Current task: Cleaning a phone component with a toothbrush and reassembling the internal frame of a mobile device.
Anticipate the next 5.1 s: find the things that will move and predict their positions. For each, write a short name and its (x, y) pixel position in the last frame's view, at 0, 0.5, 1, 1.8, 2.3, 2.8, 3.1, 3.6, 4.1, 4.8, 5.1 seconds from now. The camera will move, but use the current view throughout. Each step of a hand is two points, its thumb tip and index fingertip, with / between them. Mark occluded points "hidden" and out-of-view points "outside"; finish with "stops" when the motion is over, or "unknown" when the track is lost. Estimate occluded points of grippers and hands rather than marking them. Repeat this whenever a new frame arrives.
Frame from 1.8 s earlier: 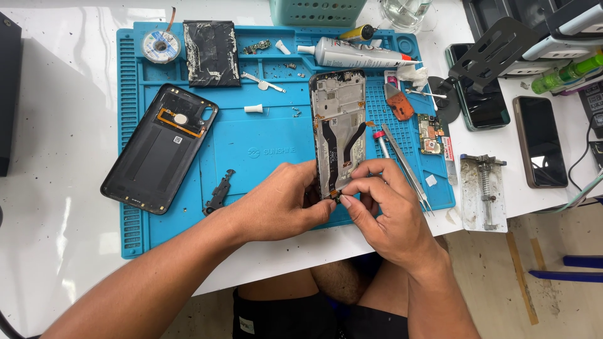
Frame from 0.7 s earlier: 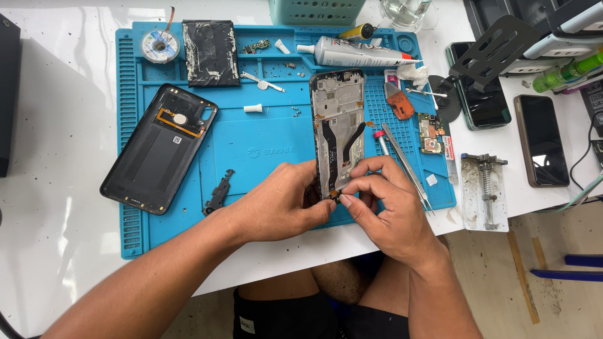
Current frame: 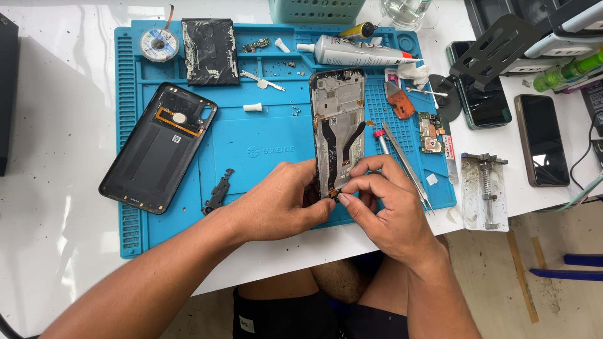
opened phone frame with flex cables: (339, 133) (339, 133) (339, 132) (337, 129) (328, 119) (327, 119) (327, 120) (326, 118) (325, 118) (326, 120) (329, 122)
left hand: (335, 200)/(327, 198) (332, 198)/(327, 197) (332, 198)/(327, 196) (333, 198)/(329, 196) (337, 195)/(346, 175) (338, 197)/(342, 182) (339, 198)/(344, 181) (338, 196)/(339, 183) (335, 197)/(338, 184) (338, 198)/(332, 191) (334, 198)/(337, 193)
right hand: (344, 194)/(346, 191) (341, 192)/(344, 188) (342, 191)/(344, 186) (348, 192)/(351, 184) (372, 202)/(374, 185) (375, 214)/(364, 181) (369, 220)/(359, 181) (348, 230)/(346, 183) (343, 228)/(345, 185) (345, 213)/(344, 188) (345, 203)/(343, 191)

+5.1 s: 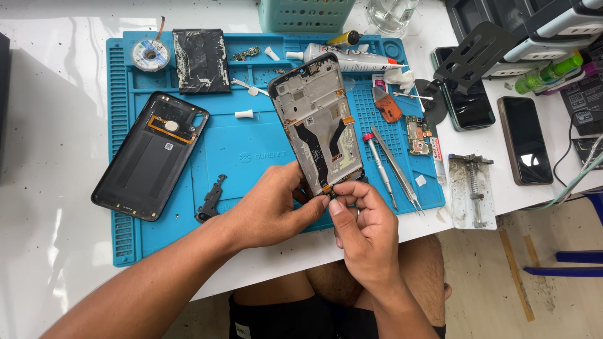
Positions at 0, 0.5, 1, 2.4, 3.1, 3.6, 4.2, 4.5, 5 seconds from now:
opened phone frame with flex cables: (318, 124) (320, 127) (325, 134) (326, 134) (321, 129) (320, 127) (312, 121) (306, 117) (301, 110)
black plastic speaker cover: (363, 180) (363, 180) (363, 180) (363, 180) (363, 180) (363, 180) (363, 180) (363, 180) (369, 193)
left hand: (324, 197)/(327, 193) (323, 200)/(328, 191) (324, 203)/(317, 196) (324, 204)/(320, 196) (321, 200)/(318, 195) (320, 198)/(324, 193) (327, 196)/(326, 189) (327, 188)/(321, 185) (326, 184)/(322, 185)
right hand: (335, 202)/(334, 191) (338, 200)/(334, 193) (337, 199)/(335, 198) (337, 201)/(334, 199) (329, 223)/(333, 194) (327, 224)/(332, 193) (332, 228)/(342, 194) (367, 203)/(390, 172) (351, 210)/(367, 176)

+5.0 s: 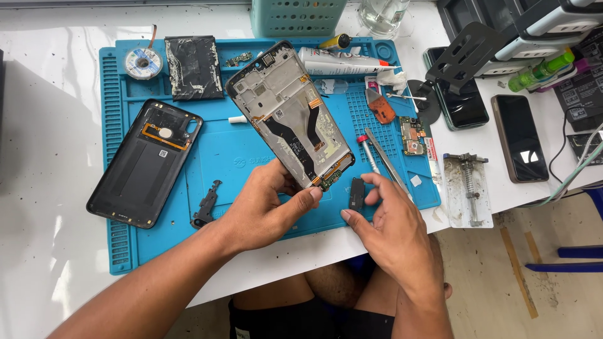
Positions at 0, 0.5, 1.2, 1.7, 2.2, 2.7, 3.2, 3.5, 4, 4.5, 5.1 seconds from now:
opened phone frame with flex cables: (291, 117) (283, 115) (288, 130) (290, 131) (291, 132) (291, 133) (290, 134) (294, 136) (297, 140) stops
black plastic speaker cover: (356, 200) (349, 202) (343, 184) (345, 181) (346, 179) (346, 179) (345, 180) (346, 182) (349, 183) stops
left hand: (319, 190)/(315, 190) (316, 188)/(313, 189) (317, 190)/(322, 198) (326, 193)/(326, 212) (326, 193)/(328, 210) (325, 193)/(323, 211) (327, 195)/(321, 214) (327, 196)/(312, 215) (329, 199)/(314, 219) (327, 196)/(338, 203) (326, 198)/(334, 205)
right hand: (346, 214)/(362, 179) (353, 213)/(365, 198) (345, 201)/(363, 182) (347, 197)/(365, 179) (346, 195)/(364, 178) (345, 195)/(364, 176) (343, 192)/(365, 165) (348, 188)/(366, 169) (353, 191)/(371, 168) (356, 186)/(354, 176) (353, 182)/(350, 182)

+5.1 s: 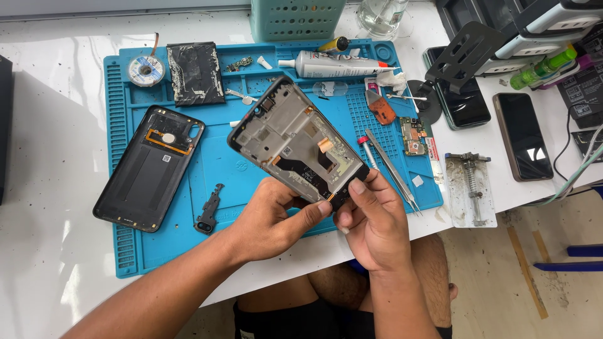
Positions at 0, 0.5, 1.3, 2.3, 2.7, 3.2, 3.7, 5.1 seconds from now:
opened phone frame with flex cables: (299, 142) (297, 141) (302, 146) (309, 148) (307, 147) (304, 141) (303, 139) (296, 123)
black plastic speaker cover: (349, 186) (344, 191) (336, 190) (337, 191) (336, 191) (337, 186) (339, 183) (339, 176)
left hand: (327, 197)/(335, 205) (327, 204)/(331, 204) (325, 199)/(323, 200) (321, 195)/(327, 195) (323, 202)/(323, 198) (321, 196)/(321, 197) (318, 195)/(319, 198) (319, 183)/(317, 188)
right hand: (353, 181)/(351, 182) (347, 186)/(349, 189) (336, 187)/(333, 201) (342, 185)/(336, 196) (340, 185)/(334, 196) (339, 189)/(334, 198) (325, 197)/(328, 204) (322, 196)/(310, 195)

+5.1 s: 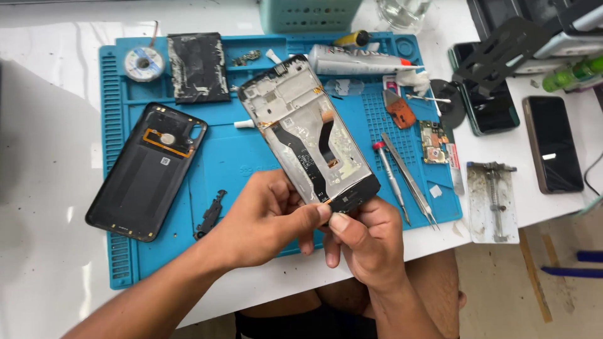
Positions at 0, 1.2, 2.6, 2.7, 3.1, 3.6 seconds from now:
opened phone frame with flex cables: (308, 137) (322, 165) (322, 170) (323, 169) (320, 165) (301, 146)
black plastic speaker cover: (353, 196) (353, 215) (341, 235) (346, 234) (373, 229) (366, 206)
left hand: (332, 208)/(329, 213) (328, 224)/(341, 222) (329, 205)/(325, 232) (327, 206)/(322, 230) (325, 199)/(323, 223) (314, 186)/(330, 192)
right hand: (334, 220)/(320, 215) (356, 218)/(350, 220) (337, 248)/(335, 223) (341, 248)/(339, 221) (366, 243)/(370, 218) (363, 217)/(363, 196)

